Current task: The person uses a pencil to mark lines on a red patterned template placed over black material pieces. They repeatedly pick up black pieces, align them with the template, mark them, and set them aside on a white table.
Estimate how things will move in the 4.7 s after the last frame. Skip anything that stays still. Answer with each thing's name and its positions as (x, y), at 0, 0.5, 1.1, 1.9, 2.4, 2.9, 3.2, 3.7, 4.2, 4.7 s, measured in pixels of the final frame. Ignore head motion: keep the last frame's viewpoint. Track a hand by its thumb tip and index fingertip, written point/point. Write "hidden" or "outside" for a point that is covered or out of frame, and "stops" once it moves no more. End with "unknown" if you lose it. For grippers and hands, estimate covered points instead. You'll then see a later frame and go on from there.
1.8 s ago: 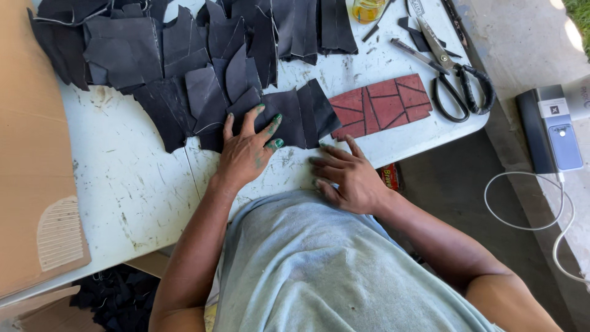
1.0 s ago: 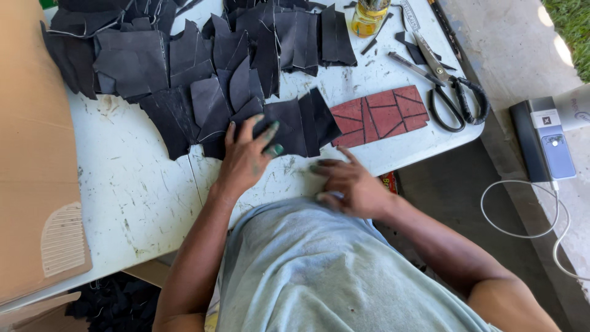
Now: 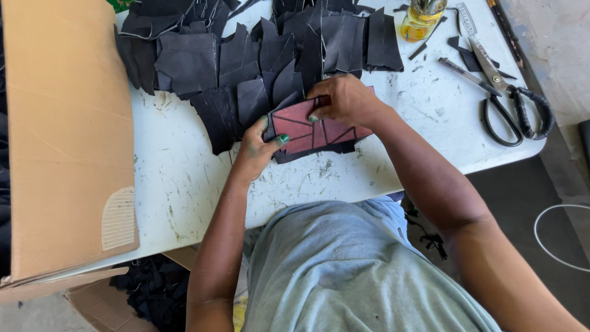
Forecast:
red patterned template: (318, 126) (322, 112) (330, 111) (342, 110) (345, 109) (339, 110) (339, 114) (351, 116) (352, 114) (345, 112)
black leather patchwork piece: (313, 131) (320, 114) (327, 111) (339, 106) (341, 107) (335, 107) (336, 111) (349, 111) (349, 111) (341, 110)
left hand: (281, 133)/(285, 117) (280, 127)/(279, 96) (279, 115)/(283, 89) (292, 113)/(295, 100) (294, 110)/(295, 99) (289, 111)/(289, 96) (292, 120)/(293, 103) (308, 123)/(305, 107) (299, 120)/(303, 105) (291, 113)/(293, 99)
right hand: (318, 119)/(314, 92) (368, 112)/(362, 98) (375, 104)/(367, 90) (385, 102)/(377, 82) (387, 102)/(379, 85) (384, 107)/(379, 89) (384, 108)/(379, 91) (392, 106)/(385, 92) (392, 107)/(386, 91) (385, 110)/(380, 94)

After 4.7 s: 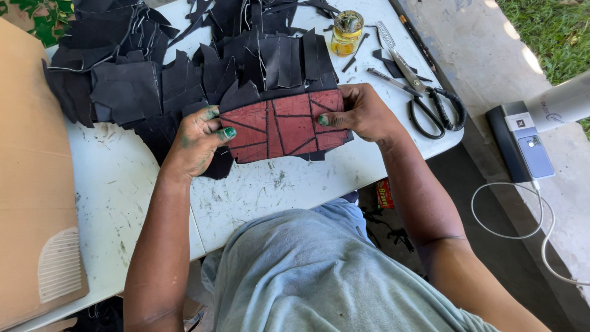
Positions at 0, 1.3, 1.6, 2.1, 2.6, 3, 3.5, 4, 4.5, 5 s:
red patterned template: (284, 125) (290, 128) (286, 122) (278, 125) (282, 129) (299, 149) (300, 151) (295, 152) stops
black leather patchwork piece: (281, 124) (288, 124) (285, 119) (276, 123) (281, 128) (297, 146) (300, 150) (295, 152) stops
gray marking pen: (394, 82) (394, 82) (394, 82) (394, 82) (394, 82) (394, 82) (394, 82) (367, 68) (279, 90) (238, 112)
left hand: (232, 132)/(232, 118) (235, 113)/(247, 113) (240, 129)/(236, 120) (235, 131)/(233, 112) (236, 139)/(226, 110) (258, 153)/(252, 127) (261, 153)/(268, 125) (305, 161)/(321, 139) (311, 170)/(321, 139) (310, 166)/(323, 149)
right hand: (321, 119)/(315, 104) (326, 111)/(316, 105) (324, 112)/(318, 103) (317, 121)/(315, 109) (318, 118)/(313, 104) (326, 140)/(332, 128) (328, 145)/(346, 111) (389, 81)/(384, 70) (285, 114)/(280, 103) (250, 132)/(247, 127)

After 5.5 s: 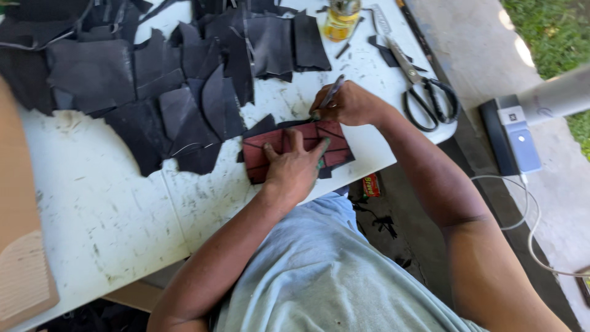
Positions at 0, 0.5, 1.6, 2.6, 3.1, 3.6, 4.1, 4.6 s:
gray marking pen: (330, 95) (267, 105) (316, 97) (369, 101) (369, 129) (374, 137) (368, 141) (363, 138)
left hand: (314, 165)/(325, 136) (310, 160)/(321, 136) (313, 162)/(324, 134) (330, 159)/(331, 138) (331, 158)/(338, 131) stops
right hand: (319, 116)/(313, 111) (278, 119)/(274, 111) (320, 113)/(317, 107) (353, 118)/(352, 112) (358, 143)/(356, 137) (361, 151)/(356, 145) (358, 153)/(352, 146) (355, 153)/(349, 146)

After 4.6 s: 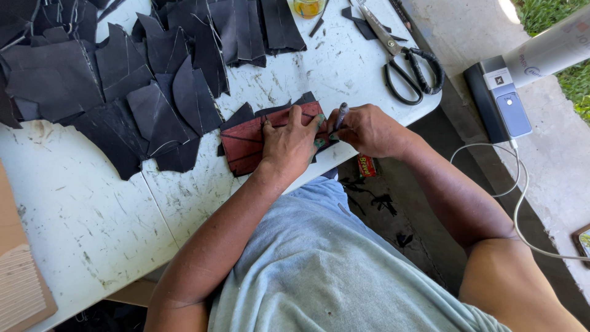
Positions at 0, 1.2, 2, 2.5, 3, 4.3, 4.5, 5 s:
gray marking pen: (338, 121) (321, 136) (315, 145) (297, 151) (256, 171) (231, 146) stops
left hand: (313, 145)/(317, 116) (291, 143)/(311, 127) (264, 151)/(286, 139) (240, 152)/(283, 138) (247, 156)/(285, 138) (307, 178)/(286, 144) (307, 177)/(287, 143) (307, 175)/(290, 140)
right hand: (335, 137)/(328, 131) (316, 149)/(312, 142) (298, 159)/(291, 152) (281, 165)/(276, 157) (248, 179)/(244, 170) (227, 164)/(231, 149) (228, 164)/(236, 148) (230, 169)/(239, 157)

